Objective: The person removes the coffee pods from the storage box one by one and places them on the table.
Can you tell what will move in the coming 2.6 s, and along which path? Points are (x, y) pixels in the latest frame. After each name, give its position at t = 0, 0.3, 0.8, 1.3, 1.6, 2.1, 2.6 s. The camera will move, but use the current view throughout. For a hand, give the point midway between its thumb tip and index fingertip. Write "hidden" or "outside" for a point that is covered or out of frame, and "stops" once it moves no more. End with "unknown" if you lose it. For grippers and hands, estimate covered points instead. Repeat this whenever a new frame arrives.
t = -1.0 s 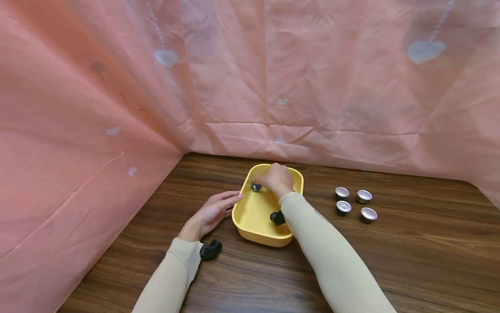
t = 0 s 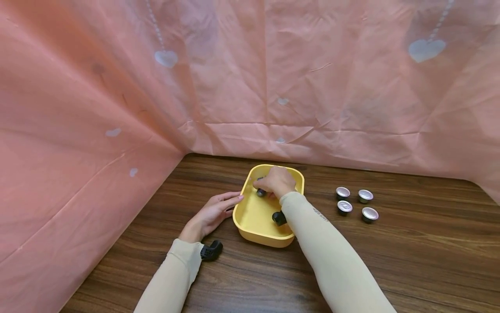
dark coffee pod with silver lid: (261, 192) (261, 193) (263, 193) (262, 191) (261, 183) (269, 173) (282, 171)
right hand: (266, 187) (266, 188) (265, 190) (265, 189) (267, 183) (272, 172) (285, 172)

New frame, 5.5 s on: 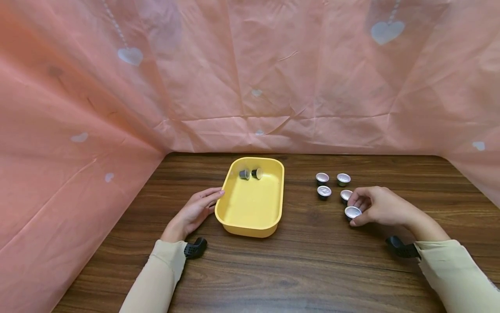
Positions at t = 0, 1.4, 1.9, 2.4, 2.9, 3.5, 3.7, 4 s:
right hand: (354, 217) (356, 221) (357, 218) (380, 177) (379, 170) (324, 160) (307, 161) (290, 160)

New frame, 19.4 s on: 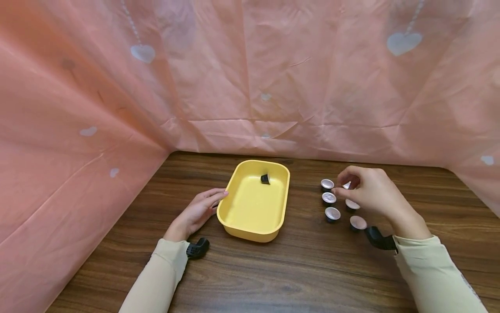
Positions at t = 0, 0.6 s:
right hand: (338, 187) (352, 157)

